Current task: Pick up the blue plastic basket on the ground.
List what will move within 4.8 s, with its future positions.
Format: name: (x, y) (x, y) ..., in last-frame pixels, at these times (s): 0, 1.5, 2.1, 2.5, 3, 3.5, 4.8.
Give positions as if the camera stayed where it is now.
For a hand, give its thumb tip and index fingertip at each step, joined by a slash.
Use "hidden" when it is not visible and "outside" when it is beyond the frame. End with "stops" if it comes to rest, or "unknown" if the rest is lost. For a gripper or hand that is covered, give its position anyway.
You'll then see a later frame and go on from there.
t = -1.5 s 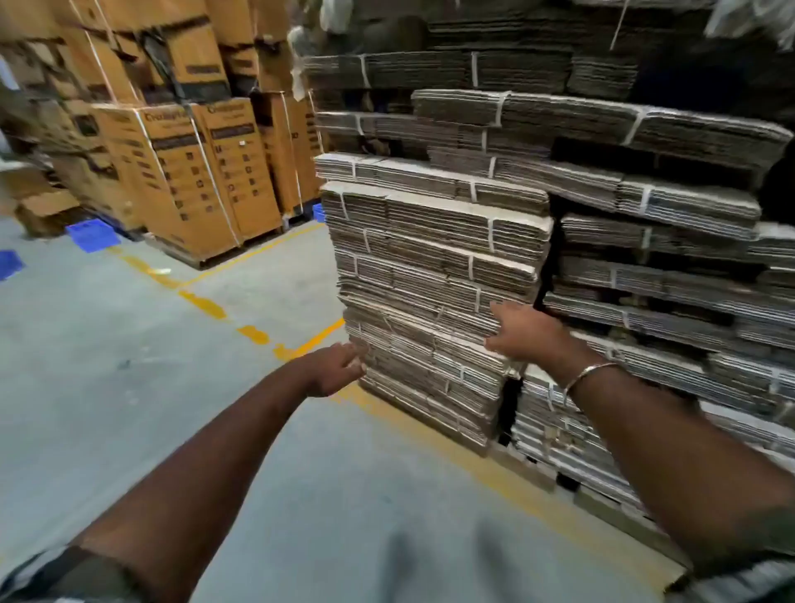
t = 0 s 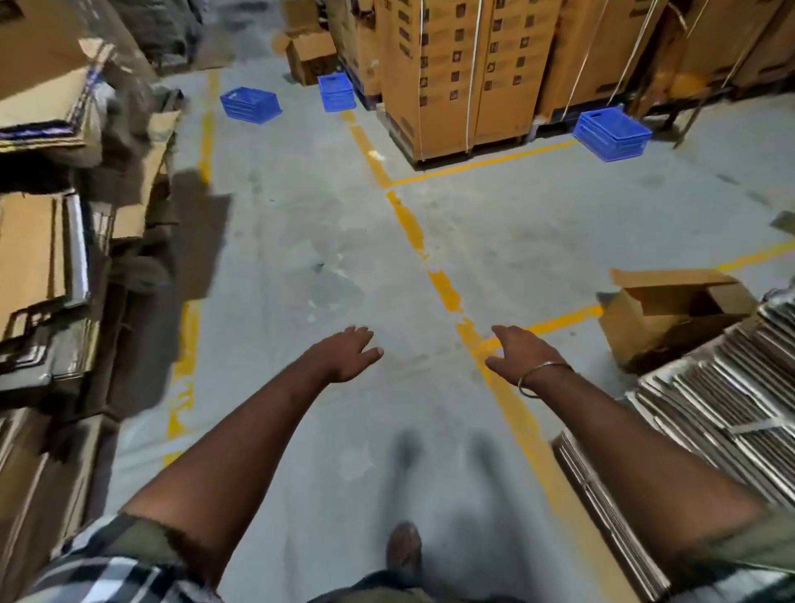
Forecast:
blue plastic basket: (611, 133) (611, 133) (611, 133) (611, 133) (611, 133) (611, 133) (620, 118)
left hand: (380, 347)/(370, 329) (488, 125)/(485, 126) (534, 88)/(529, 91) (545, 80)/(541, 83) (586, 62)/(584, 64) (605, 63)/(603, 67) (598, 105)/(597, 108)
right hand: (489, 359)/(496, 327) (559, 152)/(570, 150) (596, 112)/(605, 113) (603, 93)/(611, 95) (627, 80)/(636, 83) (634, 74)/(644, 78) (624, 131)/(624, 135)

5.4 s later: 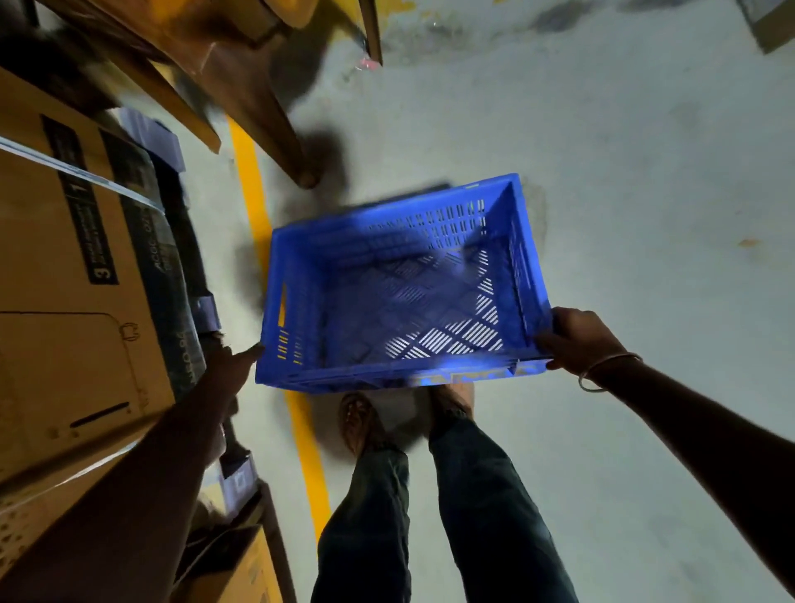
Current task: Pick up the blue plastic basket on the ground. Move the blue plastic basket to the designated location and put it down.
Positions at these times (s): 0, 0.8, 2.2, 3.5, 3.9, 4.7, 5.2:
blue plastic basket: (407, 290) (522, 340) hidden hidden hidden hidden hidden
left hand: (262, 345)/(237, 357) (217, 458)/(176, 430) unknown
right hand: (539, 337)/(545, 341) outside unknown

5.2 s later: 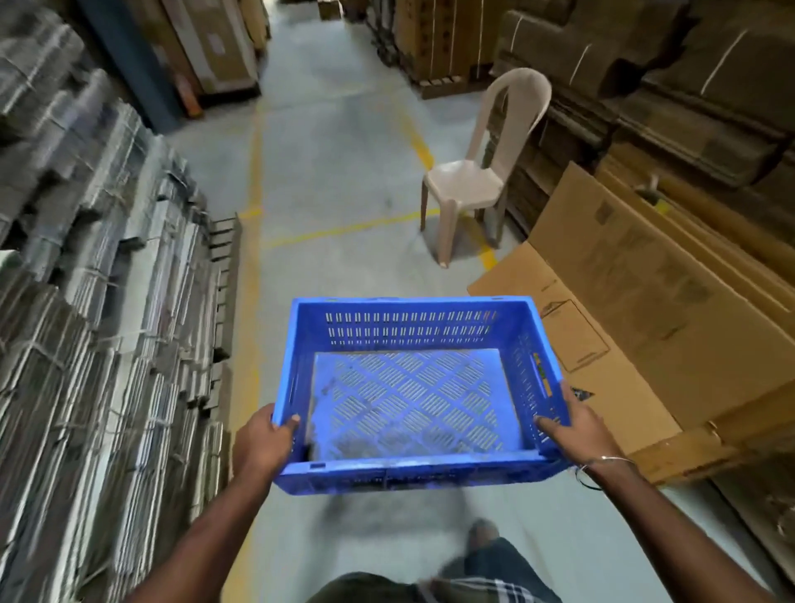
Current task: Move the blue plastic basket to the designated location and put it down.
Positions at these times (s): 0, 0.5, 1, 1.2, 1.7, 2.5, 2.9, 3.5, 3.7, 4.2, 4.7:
blue plastic basket: (417, 393) (391, 287) (328, 265) (304, 268) (278, 298) (289, 349) (284, 357) (285, 358) (285, 357) (282, 349) (282, 349)
left hand: (296, 419)/(289, 415) (315, 300)/(305, 303) (266, 283)/(266, 288) (250, 286)/(250, 293) (268, 298)/(273, 308) (294, 361)/(297, 366) (289, 372)/(292, 375) (298, 369)/(295, 375) (302, 358)/(291, 369) (298, 338)/(278, 350) (270, 228)/(250, 237)
right hand: (537, 422)/(560, 382) (477, 245)/(480, 228) (375, 196)/(372, 184) (340, 191)/(338, 182) (282, 208)/(282, 209) (292, 284)/(284, 280) (293, 296)/(284, 290) (298, 295)/(290, 291) (303, 296)/(294, 291) (302, 285)/(286, 282) (288, 207)/(267, 205)

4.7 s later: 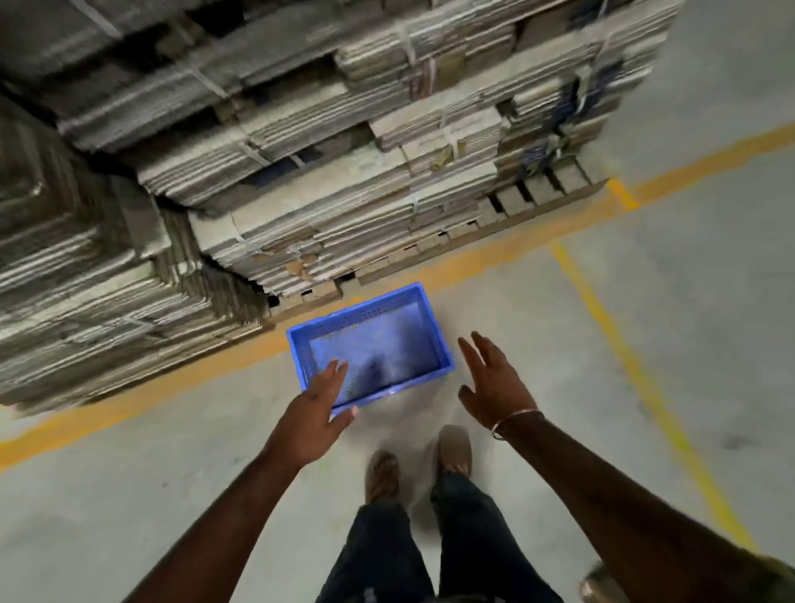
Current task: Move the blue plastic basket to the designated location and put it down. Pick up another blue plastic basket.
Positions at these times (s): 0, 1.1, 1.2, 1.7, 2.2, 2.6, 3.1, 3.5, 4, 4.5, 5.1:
left hand: (356, 410)/(345, 365) (729, 343)/(725, 303) outside outside outside outside outside outside outside outside unknown
right hand: (467, 395)/(466, 345) outside outside outside outside outside outside outside outside outside outside

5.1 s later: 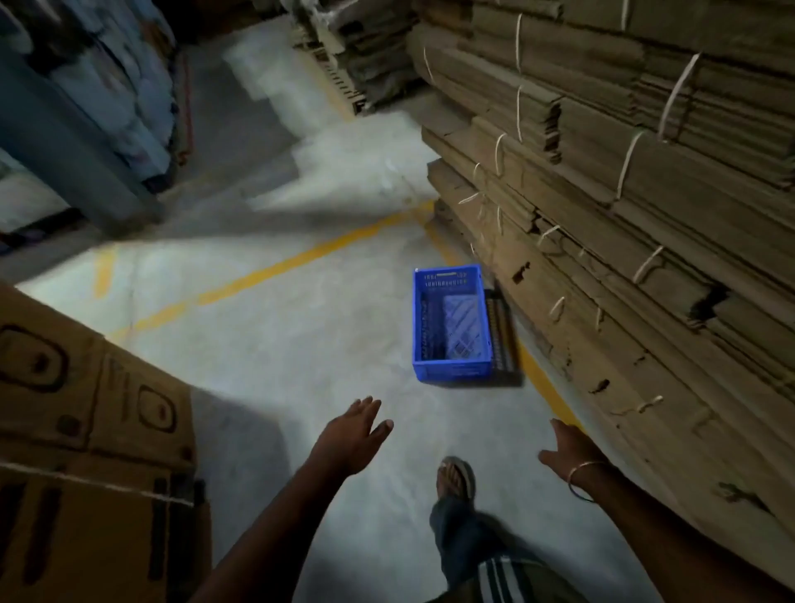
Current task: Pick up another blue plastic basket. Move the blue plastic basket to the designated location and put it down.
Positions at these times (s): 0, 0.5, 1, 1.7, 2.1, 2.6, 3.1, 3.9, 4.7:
blue plastic basket: (451, 322) (451, 322) (451, 322) (450, 315) (447, 317) (440, 313) (491, 441) outside hidden
left hand: (391, 420)/(376, 398) (386, 287)/(385, 280) (375, 255)/(384, 255) (433, 272)/(438, 262) (428, 267)/(432, 263) (437, 239)/(440, 238) (509, 303)/(521, 298) outside unknown
right hand: (536, 451)/(555, 419) (475, 351)/(502, 344) (412, 330)/(439, 337) (429, 342)/(443, 362) (432, 354)/(446, 369) (393, 359)/(399, 381) (351, 521)/(359, 586) outside unknown

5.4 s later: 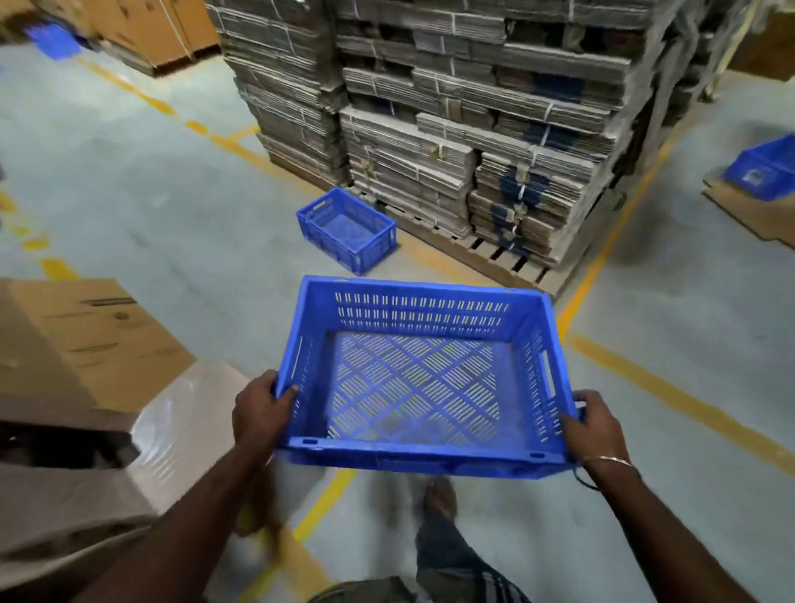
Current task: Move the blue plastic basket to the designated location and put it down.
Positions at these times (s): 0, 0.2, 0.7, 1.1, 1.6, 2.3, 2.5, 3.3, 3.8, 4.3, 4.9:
blue plastic basket: (426, 377) (404, 307) (354, 212) (339, 159) (341, 156) (340, 179) (344, 185) stops
left hand: (292, 392)/(283, 396) (288, 328)/(279, 335) (270, 228)/(263, 232) (267, 156)/(260, 155) (284, 148)/(279, 148) (296, 167)/(295, 165) (301, 172)/(301, 171) (300, 174)/(304, 178) (304, 179)/(301, 179) (309, 178)/(311, 174) (316, 137)/(327, 137)
right hand: (564, 422)/(568, 405) (525, 327)/(528, 316) (435, 212)/(443, 208) (406, 173)/(411, 174) (391, 176)/(393, 182) (359, 209)/(359, 211) (363, 216)/(363, 217) (359, 218)/(362, 219) (347, 219)/(364, 220) (344, 209)/(359, 212) (336, 161)/(355, 163)

